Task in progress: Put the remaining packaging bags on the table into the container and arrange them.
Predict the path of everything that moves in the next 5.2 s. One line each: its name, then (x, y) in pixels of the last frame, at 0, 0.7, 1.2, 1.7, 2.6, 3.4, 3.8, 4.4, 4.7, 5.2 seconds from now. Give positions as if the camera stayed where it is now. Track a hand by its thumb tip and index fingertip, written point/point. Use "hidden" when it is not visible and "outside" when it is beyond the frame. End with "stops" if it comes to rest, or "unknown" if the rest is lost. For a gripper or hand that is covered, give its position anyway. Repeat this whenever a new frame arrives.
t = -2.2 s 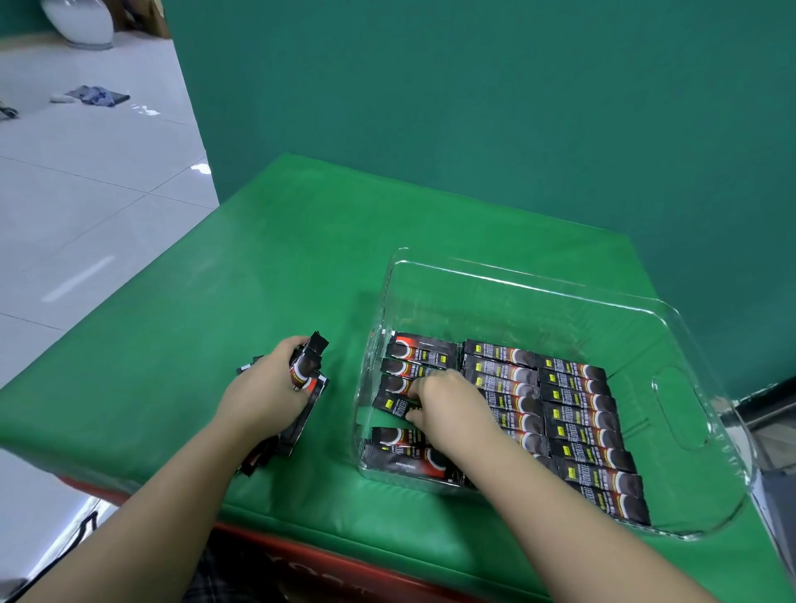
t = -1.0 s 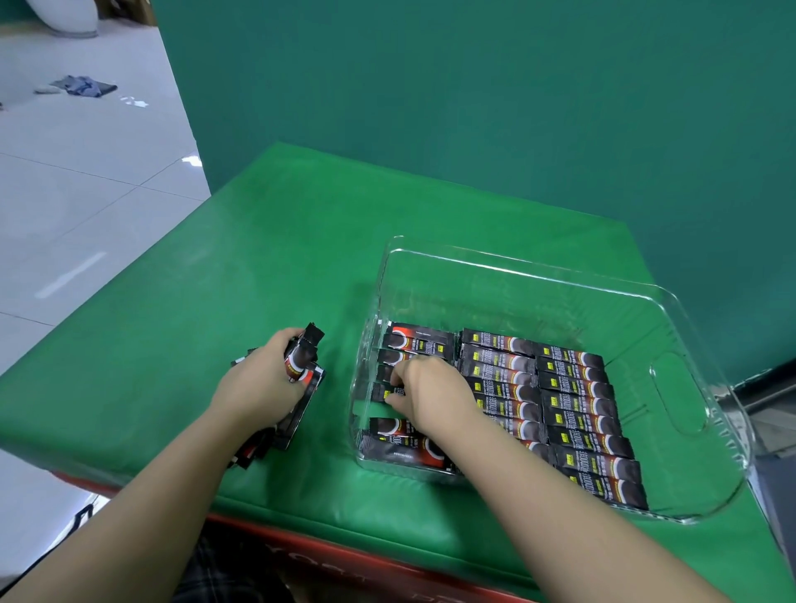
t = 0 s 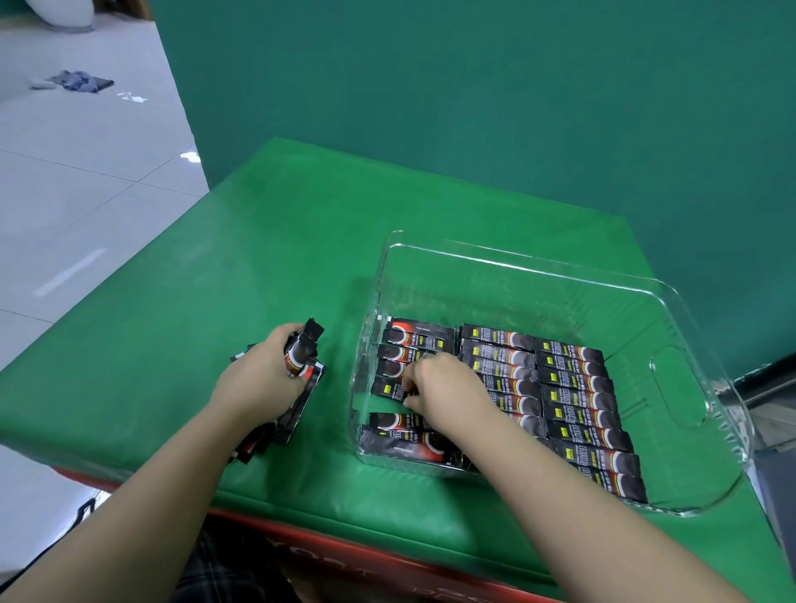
black coffee sachet: (408, 424) (408, 425) (405, 415) (404, 411) (406, 405) stops
right hand: (406, 395)/(406, 384) (401, 429)/(397, 408) (391, 411)/(396, 401) (396, 418)/(394, 405) (419, 423)/(424, 427) (406, 443)/(400, 420) (395, 429)/(407, 415) (408, 448)/(411, 438) (408, 447)/(412, 445) (414, 438)/(419, 442)

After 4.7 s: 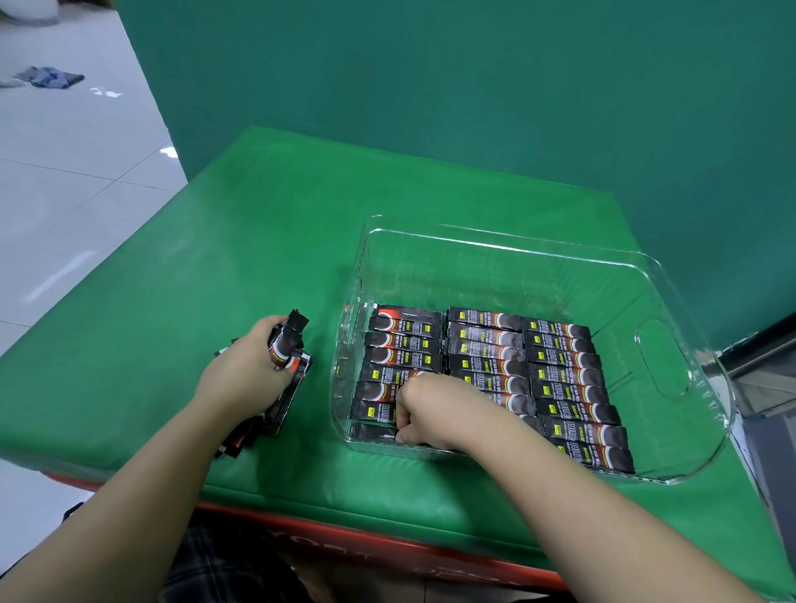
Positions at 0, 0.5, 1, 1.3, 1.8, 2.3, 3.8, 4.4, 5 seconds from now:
bundle of black coffee sachets: (266, 378) (266, 377) (266, 378) (264, 378) (260, 381) (253, 308) (274, 353) (283, 342) (274, 324)
left hand: (294, 357)/(286, 317) (296, 357)/(286, 317) (296, 357)/(287, 317) (284, 366)/(285, 317) (281, 369)/(281, 318) (295, 292)/(283, 221) (293, 342)/(307, 279) (308, 333)/(312, 266) (307, 314)/(312, 248)
right hand: (398, 432)/(402, 430) (403, 423)/(409, 427) (413, 426)/(390, 434) (429, 400)/(391, 405) (419, 389)/(384, 385) (388, 312)/(373, 293) (448, 302)/(442, 299) (434, 308)/(426, 309) (421, 288)/(409, 271)

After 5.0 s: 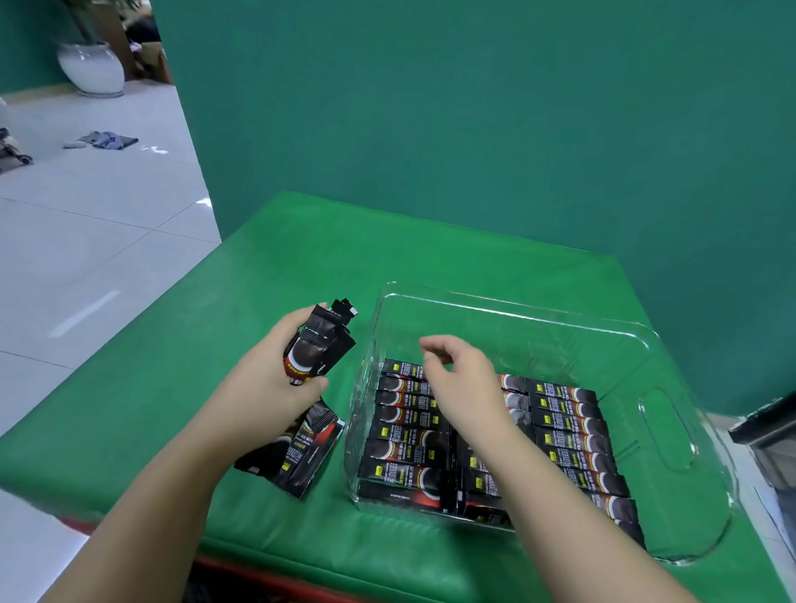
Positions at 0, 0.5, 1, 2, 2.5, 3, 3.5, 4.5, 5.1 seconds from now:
bundle of black coffee sachets: (295, 385) (302, 365) (302, 363) (285, 384) (285, 383) (293, 385) (303, 399) (280, 423) (290, 447)
black coffee sachet: hidden hidden (381, 343) (411, 383) stops
black coffee sachet: hidden hidden hidden hidden hidden hidden (343, 363) (442, 372) (427, 432)
black coffee sachet: hidden hidden hidden hidden hidden hidden hidden (451, 360) (410, 417)
left hand: (324, 376)/(333, 318) (331, 361)/(334, 296) (330, 355)/(329, 291) (312, 374)/(309, 323) (313, 374)/(313, 321) (323, 377)/(322, 307) (334, 394)/(341, 313) (300, 408)/(316, 356) (323, 426)/(322, 379)
right hand: (429, 352)/(419, 335) (329, 396)/(341, 374) (396, 348)/(393, 373) (430, 375)/(441, 363) (412, 383)/(413, 376) (368, 337)/(366, 328) (340, 357)/(361, 354) (481, 367)/(472, 378) (463, 415)/(460, 433)

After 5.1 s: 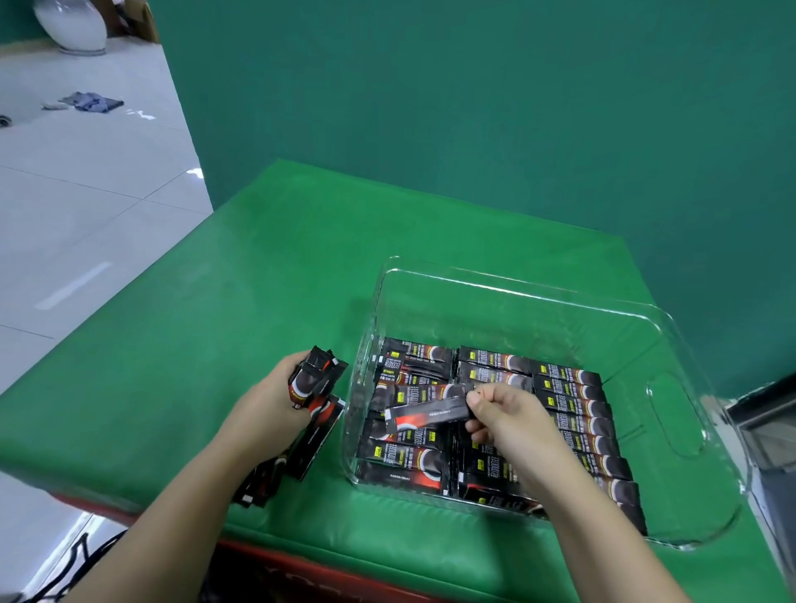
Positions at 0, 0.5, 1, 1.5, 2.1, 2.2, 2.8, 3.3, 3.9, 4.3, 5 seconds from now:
bundle of black coffee sachets: (287, 425) (287, 424) (288, 425) (289, 425) (290, 426) (290, 426) (291, 427) (290, 427) (278, 414) (274, 351) (309, 368)
black coffee sachet: (429, 413) (407, 462) (400, 474) stops
black coffee sachet: (417, 394) (417, 394) (417, 394) (417, 394) (406, 390) (406, 389) (410, 377) stops
black coffee sachet: hidden hidden hidden hidden hidden hidden hidden hidden (310, 360) (320, 276) (452, 325)
left hand: (322, 405)/(320, 357) (314, 404)/(317, 357) (316, 403)/(316, 358) (319, 404)/(318, 359) (321, 399)/(316, 354) (324, 398)/(317, 353) (324, 399)/(317, 354) (323, 399)/(318, 355) (300, 402)/(309, 350) (318, 331)/(315, 287) (351, 343)/(375, 283)
right hand: (467, 396)/(464, 414) (439, 435)/(450, 464) (424, 447)/(420, 445) (401, 444)/(407, 446) (404, 385)/(403, 341) (420, 387)/(407, 335) (423, 367)/(416, 373) (412, 386)/(410, 377) (413, 368)/(414, 372) (387, 345)/(383, 333) (478, 307)/(483, 296)

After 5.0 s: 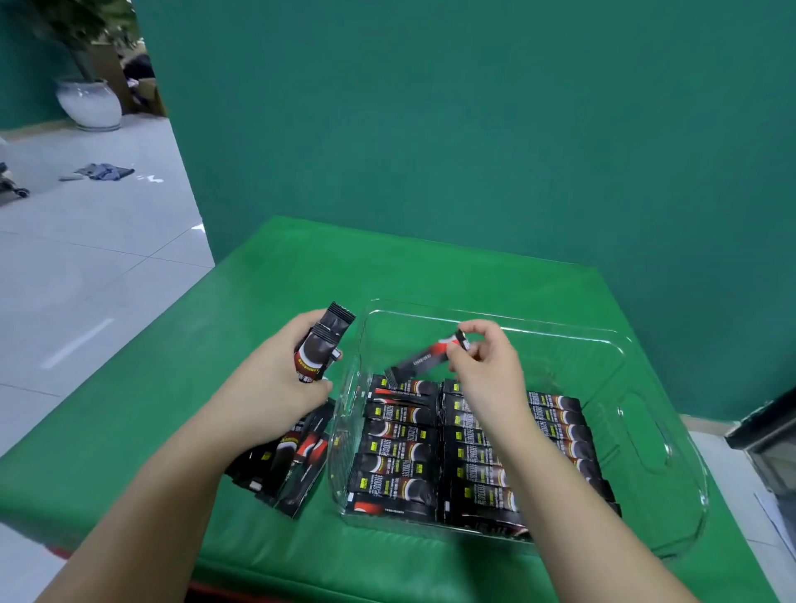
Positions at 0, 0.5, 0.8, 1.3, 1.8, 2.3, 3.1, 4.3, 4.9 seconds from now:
bundle of black coffee sachets: (294, 403) (302, 409) (303, 408) (298, 408) (304, 404) (306, 386) (304, 398) (307, 395) (288, 382)
black coffee sachet: (425, 358) (400, 420) (397, 427) stops
black coffee sachet: hidden hidden hidden hidden hidden hidden (401, 402) (393, 447) (393, 447)
left hand: (333, 380)/(350, 324) (344, 389)/(360, 336) (345, 389)/(360, 336) (342, 390)/(356, 332) (349, 385)/(363, 324) (356, 371)/(353, 312) (344, 380)/(354, 322) (344, 379)/(348, 312) (315, 362)/(317, 294)
right hand: (449, 341)/(452, 330) (429, 410)/(423, 420) (413, 412)/(412, 416) (407, 425)/(396, 413) (365, 379)/(357, 366) (348, 375)/(344, 373) (434, 399)/(433, 397) (343, 402)/(345, 396) (385, 358)/(383, 357)

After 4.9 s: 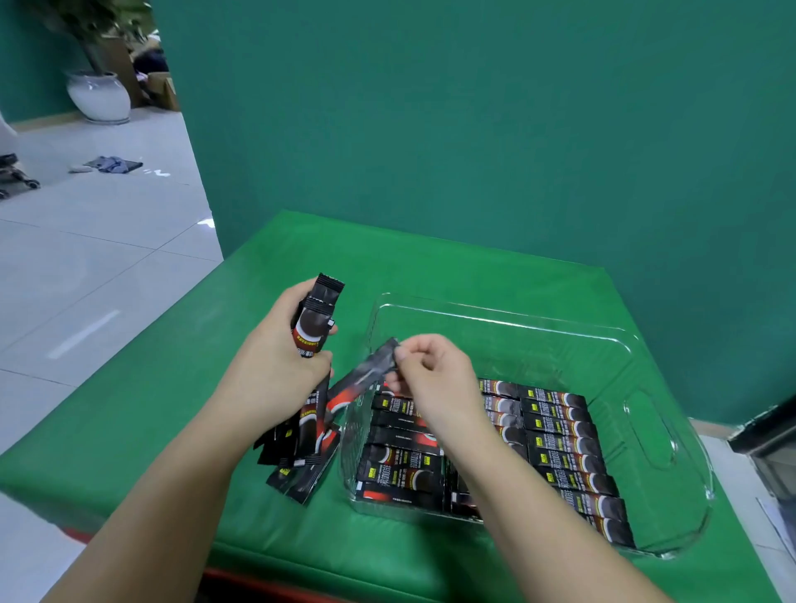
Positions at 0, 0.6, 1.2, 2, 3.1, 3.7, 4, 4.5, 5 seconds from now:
bundle of black coffee sachets: (303, 370) (313, 386) (316, 383) (316, 381) (325, 365) (304, 368) (273, 389) (286, 434) (287, 434)
black coffee sachet: (362, 377) (404, 434) (400, 457) stops
black coffee sachet: hidden hidden hidden hidden (361, 353) (427, 343) (450, 361) (423, 349) (415, 350)
black coffee sachet: hidden hidden hidden hidden hidden (416, 364) (437, 386) (407, 376) hidden
left hand: (328, 352)/(333, 285) (340, 368)/(346, 307) (344, 367)/(351, 306) (348, 364)/(355, 304) (371, 351)/(336, 276) (334, 350)/(316, 295) (297, 377)/(282, 316) (305, 427)/(299, 362) (303, 428)/(301, 362)
right hand: (397, 350)/(395, 349) (439, 426)/(437, 420) (409, 445)/(408, 437) (384, 434)/(385, 427) (347, 384)/(352, 375) (422, 367)/(424, 367) (453, 376)/(451, 385) (427, 364)/(425, 366) (427, 358)/(423, 359)

